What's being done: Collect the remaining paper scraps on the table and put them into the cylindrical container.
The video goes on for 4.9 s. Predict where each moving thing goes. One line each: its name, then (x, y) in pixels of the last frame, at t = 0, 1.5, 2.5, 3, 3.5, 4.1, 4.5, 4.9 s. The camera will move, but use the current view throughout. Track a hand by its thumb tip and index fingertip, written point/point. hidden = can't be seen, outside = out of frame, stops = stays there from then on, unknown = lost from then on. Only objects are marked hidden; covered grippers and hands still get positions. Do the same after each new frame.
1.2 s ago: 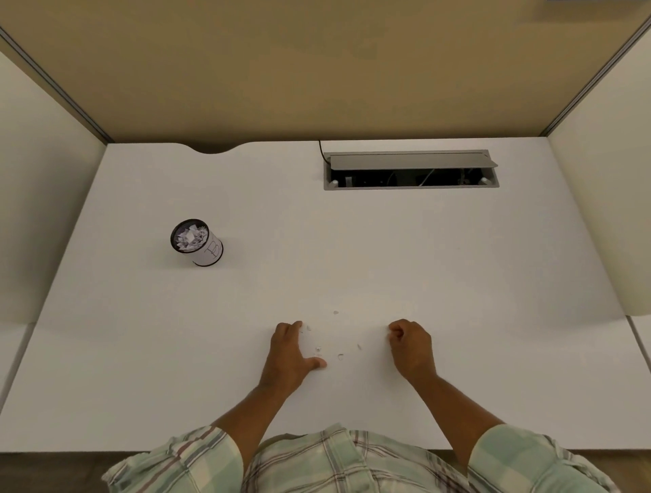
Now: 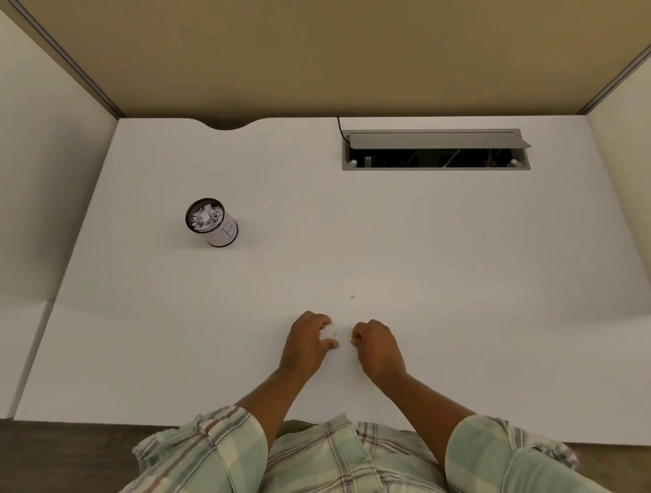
bunch of small paper scraps: (333, 333) (334, 328) (313, 335) (221, 249) (183, 212) hidden hidden hidden
small white paper scrap: (353, 297) (351, 297) (358, 313) (253, 242) (197, 206) hidden hidden hidden
left hand: (339, 344)/(329, 323) (338, 330)/(334, 314) (307, 330)/(312, 336) (223, 251)/(226, 251) (187, 216)/(187, 214) (190, 215)/(182, 218) (261, 270)/(259, 267) (305, 317)/(304, 307)
right hand: (362, 338)/(358, 342) (363, 298)/(358, 301) (368, 314)/(359, 315) (258, 244)/(253, 244) (210, 206)/(201, 210) (221, 203)/(219, 202) (287, 255)/(288, 258) (329, 322)/(328, 322)

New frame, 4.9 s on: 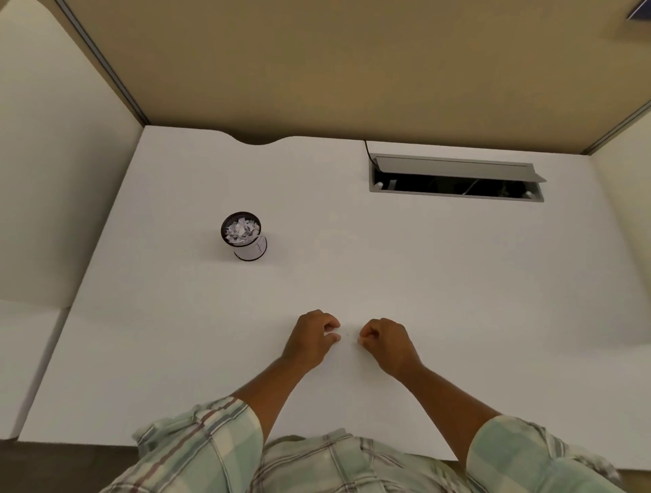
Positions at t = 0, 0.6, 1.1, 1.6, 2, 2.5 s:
tiny paper scrap: (342, 326) (350, 337) (348, 324) (278, 272) (227, 220) hidden
tiny paper scrap: (347, 348) (358, 358) (365, 344) (306, 275) (244, 214) hidden
left hand: (339, 336)/(338, 326) (349, 335)/(346, 330) (340, 323)/(341, 327) (273, 270)/(268, 267) (224, 225)/(222, 223) (221, 216)/(226, 214)
right hand: (363, 342)/(362, 342) (360, 353)/(361, 356) (369, 342)/(371, 348) (306, 275)/(306, 275) (257, 217)/(251, 220) (260, 213)/(256, 216)

